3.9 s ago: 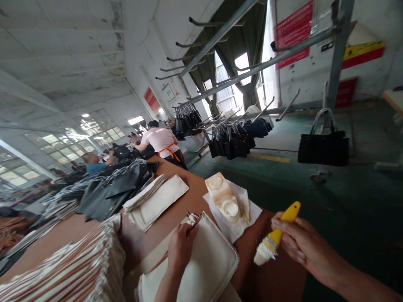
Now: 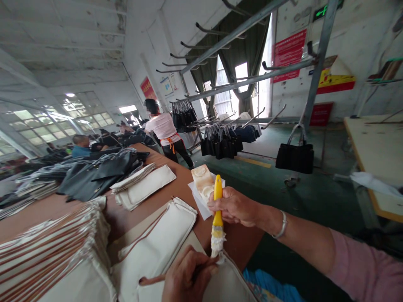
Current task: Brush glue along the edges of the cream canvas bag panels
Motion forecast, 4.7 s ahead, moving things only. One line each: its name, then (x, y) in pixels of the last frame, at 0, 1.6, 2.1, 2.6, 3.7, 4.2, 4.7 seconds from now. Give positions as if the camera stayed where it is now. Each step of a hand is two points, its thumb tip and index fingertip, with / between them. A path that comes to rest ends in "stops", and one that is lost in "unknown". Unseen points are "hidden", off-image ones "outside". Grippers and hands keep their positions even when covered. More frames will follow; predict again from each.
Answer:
yellow-handled glue brush: (218, 216) (239, 193) (223, 204) (216, 207) (214, 213) (213, 226) (222, 222)
cream canvas bag panel with brown zipper: (211, 287) (179, 270) (185, 261) (197, 259) (202, 273) (201, 283) outside
left hand: (213, 264)/(209, 269) (162, 253)/(163, 249) (186, 236)/(182, 237) (192, 240)/(196, 236) (205, 259)/(205, 264) (202, 261)/(204, 263) (181, 275)/(184, 274)
right hand: (208, 204)/(215, 208) (241, 182)/(242, 189) (223, 196)/(226, 204) (215, 198)/(219, 204) (210, 204)/(216, 211) (206, 220)/(214, 226) (216, 215)/(220, 223)

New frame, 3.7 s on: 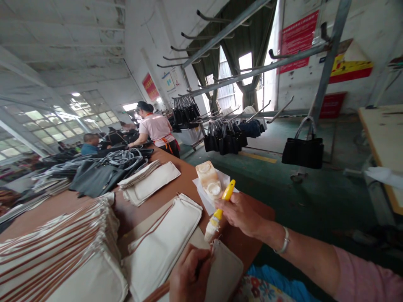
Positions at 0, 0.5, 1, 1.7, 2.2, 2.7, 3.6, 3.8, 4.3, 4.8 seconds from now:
yellow-handled glue brush: (220, 211) (220, 225) (229, 220) (233, 217) (231, 209) (243, 206) (246, 203) (242, 195) (217, 183) (220, 191)
cream canvas bag panel with brown zipper: (211, 275) (210, 286) outside outside (99, 227) stops
cream canvas bag panel with brown zipper: (161, 245) (161, 245) (161, 245) (161, 245) (174, 229) (177, 224) (187, 229) (190, 227) (188, 227) (190, 254)
left hand: (212, 256)/(212, 260) (209, 258)/(211, 259) (188, 271)/(192, 270) (74, 267)/(72, 270) (172, 209)/(170, 211) (176, 207)/(173, 211) (187, 212)/(187, 215) (187, 213)/(187, 215) (181, 214)/(180, 226) (182, 229)/(185, 241)
right hand: (216, 202)/(222, 209) (213, 218)/(221, 224) (223, 213)/(227, 221) (230, 208)/(242, 222) (229, 199)/(232, 210) (242, 197)/(244, 209) (248, 193)/(248, 202) (242, 186)/(243, 193) (214, 183)/(215, 187) (219, 194)/(219, 195)

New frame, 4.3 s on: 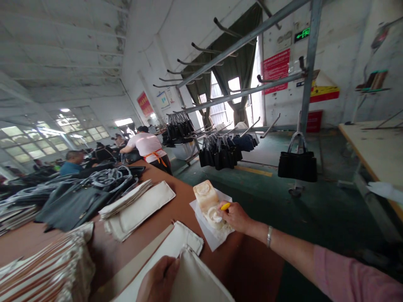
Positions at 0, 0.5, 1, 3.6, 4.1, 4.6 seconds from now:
yellow-handled glue brush: (222, 210) (226, 220) (234, 263) outside (308, 197) (255, 228)
cream canvas bag panel with brown zipper: (192, 283) outside outside hidden outside outside
left hand: (181, 257)/(179, 275) (184, 289)/outside outside unknown
right hand: (218, 210)/(219, 214) (226, 225)/(225, 225) (230, 247)/(234, 259) (261, 292)/(262, 294) (314, 180)/(315, 191) (256, 212)/(257, 222)

